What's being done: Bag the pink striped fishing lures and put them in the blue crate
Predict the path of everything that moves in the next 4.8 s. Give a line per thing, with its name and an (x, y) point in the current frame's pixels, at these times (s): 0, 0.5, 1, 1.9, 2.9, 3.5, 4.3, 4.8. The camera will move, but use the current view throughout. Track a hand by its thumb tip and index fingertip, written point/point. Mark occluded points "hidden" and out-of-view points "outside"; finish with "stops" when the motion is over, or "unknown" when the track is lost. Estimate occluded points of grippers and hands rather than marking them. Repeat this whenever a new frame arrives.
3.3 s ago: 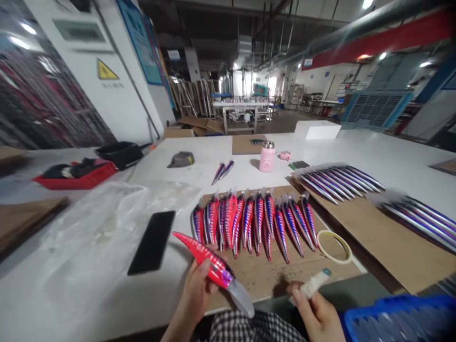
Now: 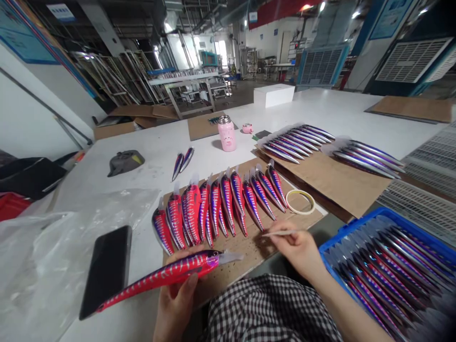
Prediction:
white-handled craft knife: (281, 233) (276, 242) (261, 259) (246, 243) stops
left hand: (196, 269)/(192, 258) (196, 269)/(190, 254) (195, 267)/(190, 253) (194, 268)/(198, 269) (193, 272)/(199, 273) (196, 270)/(196, 271) (196, 270)/(190, 259) (195, 270)/(189, 257)
right hand: (274, 234)/(273, 233) (259, 245)/(253, 247) (237, 256)/(234, 248) (227, 254)/(225, 254) (227, 257)/(224, 261) (229, 253)/(226, 257) (228, 257)/(226, 261) (229, 254)/(226, 256)

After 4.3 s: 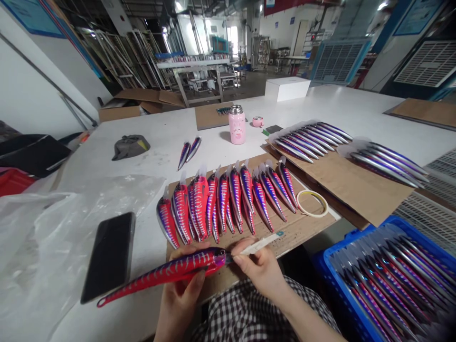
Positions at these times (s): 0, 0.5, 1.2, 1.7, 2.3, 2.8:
white-handled craft knife: (258, 244) (260, 244) (259, 243) (260, 245) (260, 249) (260, 253)
left hand: (202, 266)/(196, 253) (201, 265)/(195, 251) (201, 264)/(197, 258) (201, 265)/(194, 248) (201, 266)/(200, 261) (201, 265)/(196, 252)

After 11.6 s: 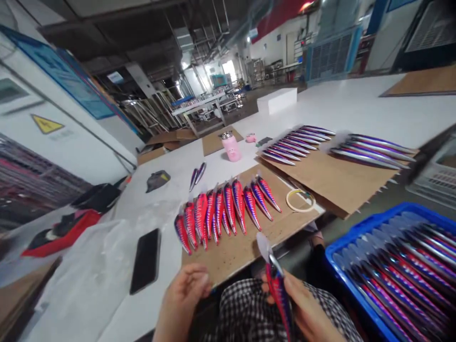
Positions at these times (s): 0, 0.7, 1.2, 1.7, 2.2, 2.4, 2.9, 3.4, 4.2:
pink striped fishing lure: (279, 293) (273, 292) (273, 297) (272, 294) (273, 299) (270, 301) stops
right hand: (287, 279)/(271, 271) (276, 318)/(271, 275) (270, 320)/(270, 278) (271, 317)/(271, 277) (268, 318)/(270, 281) (265, 319)/(267, 283) (266, 323)/(265, 285) (261, 324)/(262, 285) (265, 321)/(261, 285)

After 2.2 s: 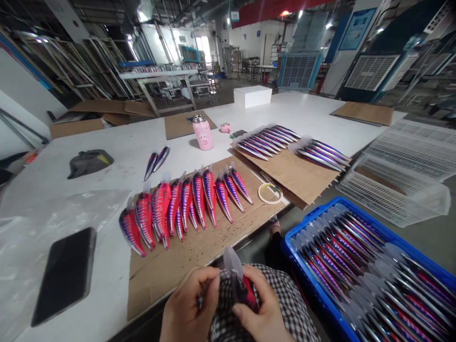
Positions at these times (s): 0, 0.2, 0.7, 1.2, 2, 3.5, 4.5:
right hand: (236, 308)/(240, 272) (234, 310)/(238, 274) (234, 314)/(235, 277) (231, 317)/(232, 278) (234, 312)/(232, 278) (236, 306)/(230, 273) (233, 308)/(229, 279)

